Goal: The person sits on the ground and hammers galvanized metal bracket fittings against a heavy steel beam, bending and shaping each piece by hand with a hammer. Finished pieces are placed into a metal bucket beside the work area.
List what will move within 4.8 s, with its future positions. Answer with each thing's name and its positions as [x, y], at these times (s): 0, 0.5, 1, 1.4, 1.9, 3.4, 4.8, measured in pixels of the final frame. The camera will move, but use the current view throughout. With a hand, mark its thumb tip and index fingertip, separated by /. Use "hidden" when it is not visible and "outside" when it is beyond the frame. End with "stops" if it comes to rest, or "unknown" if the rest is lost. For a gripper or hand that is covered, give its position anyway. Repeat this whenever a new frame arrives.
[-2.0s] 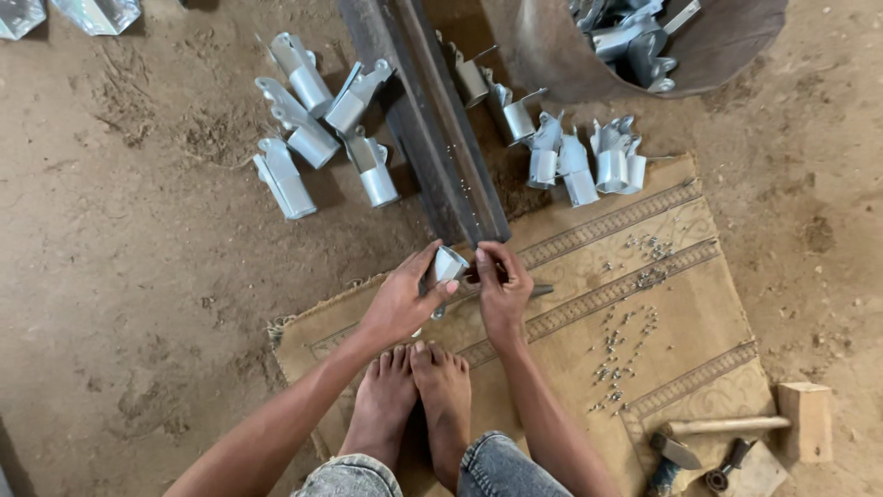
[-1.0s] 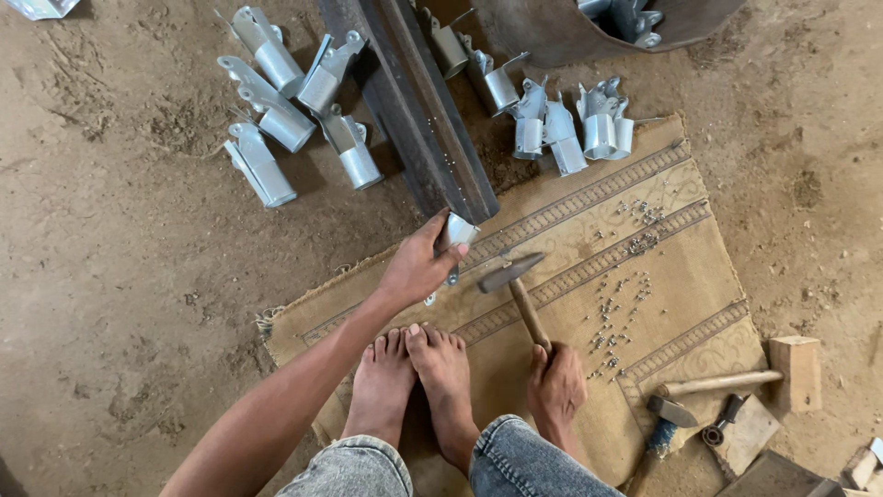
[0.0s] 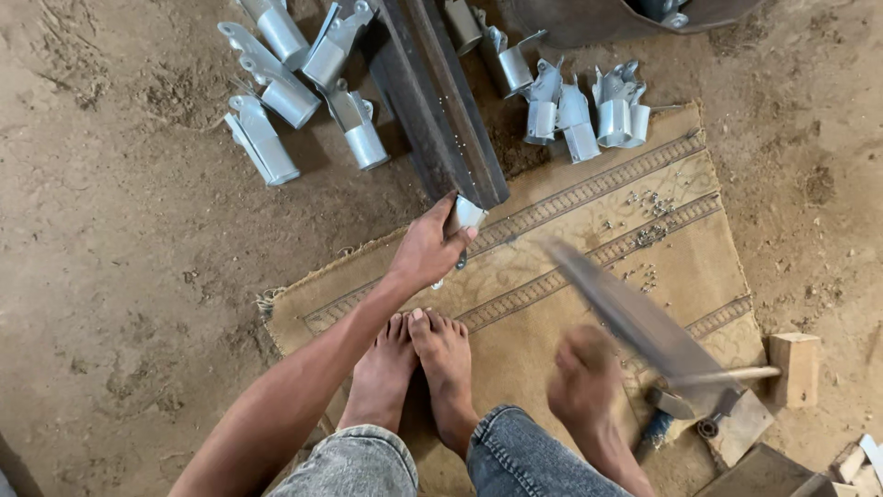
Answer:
wooden-handled cross-peen hammer: [628, 338] [702, 309] [551, 274] [536, 258] [536, 258] [536, 258] [549, 256]
galvanized tubular bracket fitting: [464, 225] [464, 226] [465, 225] [472, 282] [432, 335] [428, 213] [429, 218]
left hand: [471, 228]/[454, 191] [471, 228]/[457, 186] [467, 233]/[454, 190] [491, 305]/[478, 250] [464, 293]/[447, 259] [444, 240]/[445, 198] [439, 236]/[440, 204]
right hand: [551, 353]/[556, 361] [631, 354]/[631, 345] [531, 326]/[539, 322] [490, 320]/[499, 295] [460, 340]/[458, 331] [476, 221]/[478, 203] [559, 334]/[569, 321]

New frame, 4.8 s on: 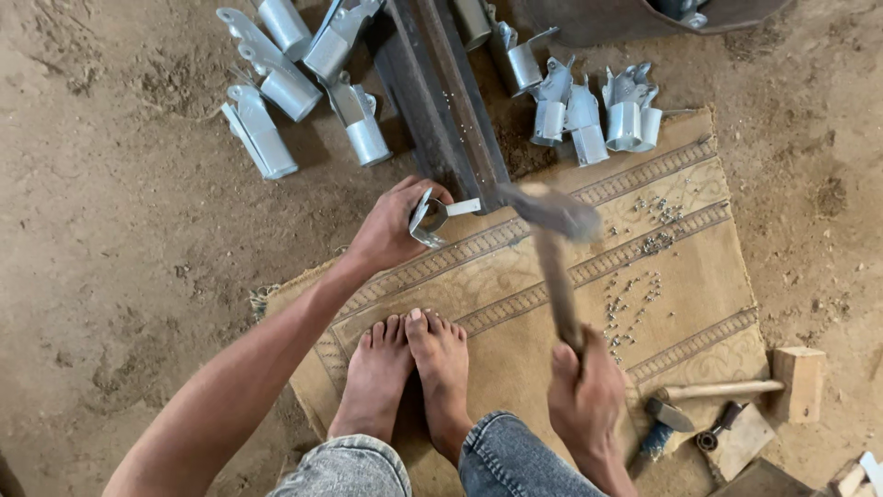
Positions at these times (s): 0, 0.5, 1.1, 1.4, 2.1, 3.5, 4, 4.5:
wooden-handled cross-peen hammer: [555, 262] [527, 264] [529, 282] stops
galvanized tubular bracket fitting: [432, 218] [439, 213] [465, 281] [469, 248] [492, 98] stops
galvanized tubular bracket fitting: [259, 134] [259, 134] [259, 134] [259, 134] [257, 128] [430, 254] [461, 273] [444, 276]
left hand: [442, 237]/[444, 204] [446, 240]/[452, 204] [483, 319]/[490, 254] [490, 280]/[498, 232] [290, 146]/[201, 118] [449, 254]/[426, 201] [459, 243]/[479, 269] [441, 230]/[472, 269]
right hand: [562, 341]/[572, 329] [525, 326]/[540, 327] [462, 337]/[471, 300] [520, 318]/[526, 294] [597, 348]/[602, 353] [480, 224]/[484, 206] [444, 231]/[440, 215] [447, 254]/[445, 245]

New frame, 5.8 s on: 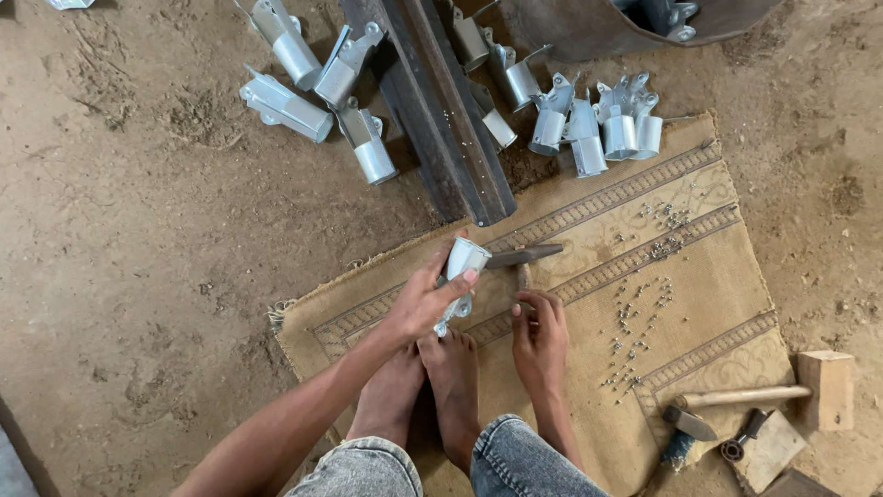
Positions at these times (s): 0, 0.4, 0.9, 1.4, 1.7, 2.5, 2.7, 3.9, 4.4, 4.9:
wooden-handled cross-peen hammer: [524, 276] [524, 276] [524, 276] [524, 276] [525, 290] [592, 324] [592, 302] [646, 385] [535, 284] [544, 269]
galvanized tubular bracket fitting: [461, 279] [490, 318] [504, 339] [474, 297] [459, 260] [471, 246] [465, 255] [470, 242] stops
left hand: [475, 275]/[460, 233] [502, 334]/[489, 278] [513, 349]/[500, 309] [481, 307]/[474, 261] [468, 268]/[457, 225] [478, 246]/[463, 210] [471, 262]/[456, 222] [478, 245]/[463, 208] stops
right hand: [516, 307]/[518, 296] [556, 295]/[514, 283] [571, 283]/[519, 313] [576, 288]/[548, 271] [524, 342]/[546, 334] [584, 384]/[579, 376] [583, 377]/[579, 373] [584, 394]/[586, 385] [554, 351]/[565, 342] [562, 360]/[569, 350]

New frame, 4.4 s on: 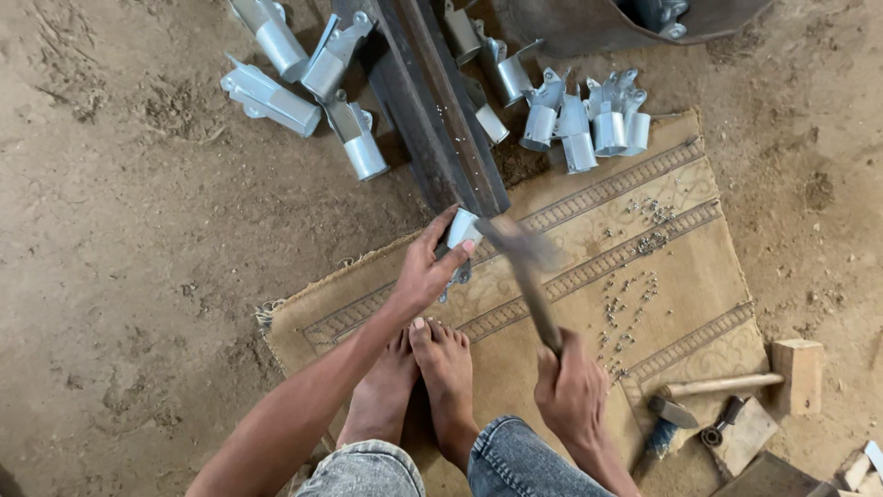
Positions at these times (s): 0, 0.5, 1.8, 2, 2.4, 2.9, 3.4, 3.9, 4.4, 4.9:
wooden-handled cross-peen hammer: [531, 283] [540, 268] [564, 301] [519, 292] [530, 290] stops
galvanized tubular bracket fitting: [459, 242] [462, 243] [465, 237] [457, 260] [435, 271] [433, 272] [411, 326] [410, 381] [420, 249] [423, 236]
left hand: [472, 244]/[456, 205] [468, 247]/[452, 208] [471, 241]/[455, 202] [475, 264]/[453, 224] [475, 297]/[451, 242] [472, 284]/[448, 241] [436, 301]/[428, 286] [431, 376]/[449, 348] [449, 272]/[452, 225] [445, 262]/[447, 215]
right hand: [548, 348]/[557, 339] [555, 357]/[562, 347] [535, 348]/[541, 341] [521, 352]/[535, 339] [464, 314]/[473, 301] [460, 306]/[465, 303] [446, 357]/[457, 357] [447, 397]/[447, 394] [590, 325]/[593, 327] [489, 243]/[490, 238]

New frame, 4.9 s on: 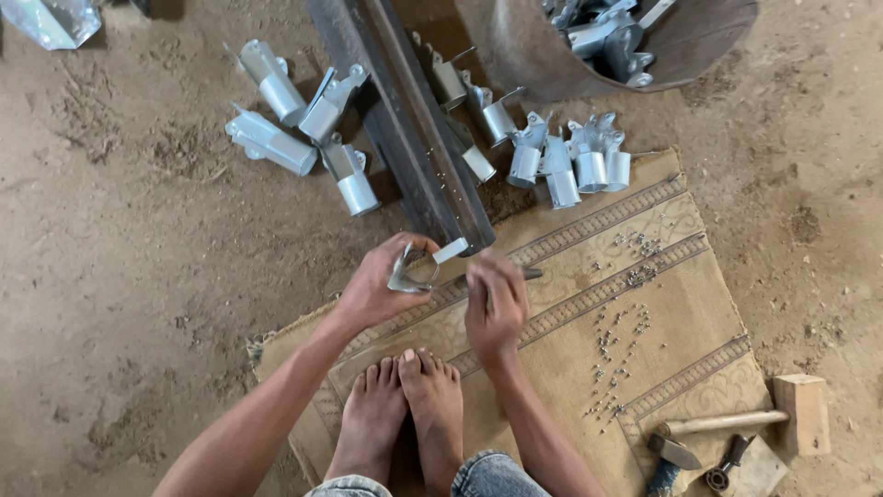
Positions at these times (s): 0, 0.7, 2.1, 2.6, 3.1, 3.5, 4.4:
wooden-handled cross-peen hammer: [521, 280] [533, 314] [643, 345] [537, 334] [533, 301] stops
galvanized tubular bracket fitting: [414, 269] [428, 265] [431, 259] [447, 250] [532, 149] [505, 180] [505, 180]
galvanized tubular bracket fitting: [273, 83] [273, 83] [273, 83] [273, 83] [273, 69] [260, 46] [428, 279]
left hand: [431, 294]/[432, 248] [434, 290]/[437, 248] [431, 289]/[435, 247] [459, 282]/[455, 233] [266, 82]/[275, 34] [254, 65]/[237, 25] [447, 295]/[418, 242]
right hand: [473, 275]/[474, 269] [543, 393]/[539, 391] [618, 395]/[654, 386] [526, 384]/[527, 383] [398, 364]/[401, 337] [425, 361]/[426, 340] [466, 258]/[467, 249]

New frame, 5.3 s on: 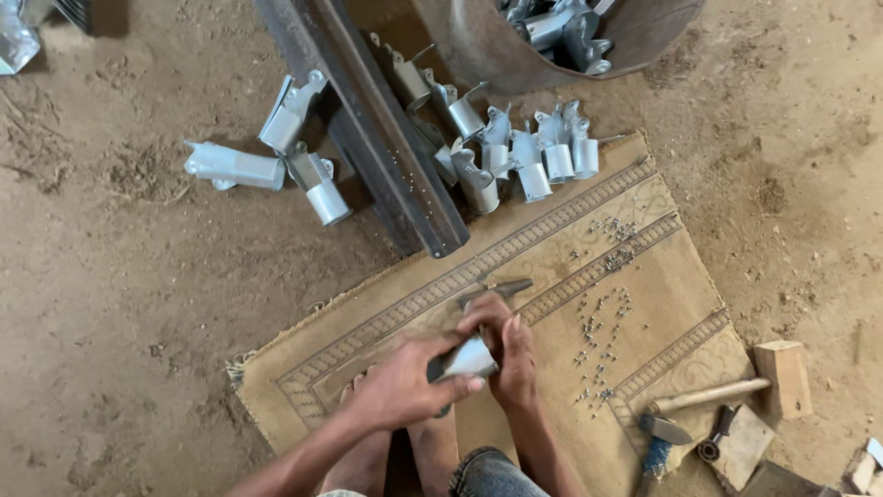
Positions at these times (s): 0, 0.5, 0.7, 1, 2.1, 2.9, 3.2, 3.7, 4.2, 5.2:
wooden-handled cross-peen hammer: [502, 294] [502, 294] [502, 294] [502, 294] [496, 292] [487, 304] [510, 307] [502, 315] [495, 322] [495, 322]
galvanized tubular bracket fitting: [464, 364] [464, 375] [455, 365] [424, 294] [431, 272] [431, 272] [429, 277] [431, 276] [427, 293] [441, 396]
left hand: [478, 385]/[469, 336] [467, 383]/[465, 344] [455, 365]/[451, 324] [427, 300]/[416, 266] [434, 270]/[416, 237] [433, 272]/[416, 243] [428, 272]/[416, 237] [428, 273]/[418, 240] [441, 310]/[420, 254] [427, 359]/[435, 354]
right hand: [521, 319]/[476, 331] [498, 320]/[476, 356] [496, 307]/[473, 327] [521, 329]/[526, 316] [524, 371]/[531, 366] [506, 371]/[518, 363] [520, 373]/[539, 364] [395, 378]/[410, 360] [525, 352]/[529, 345] [454, 403]/[456, 416]

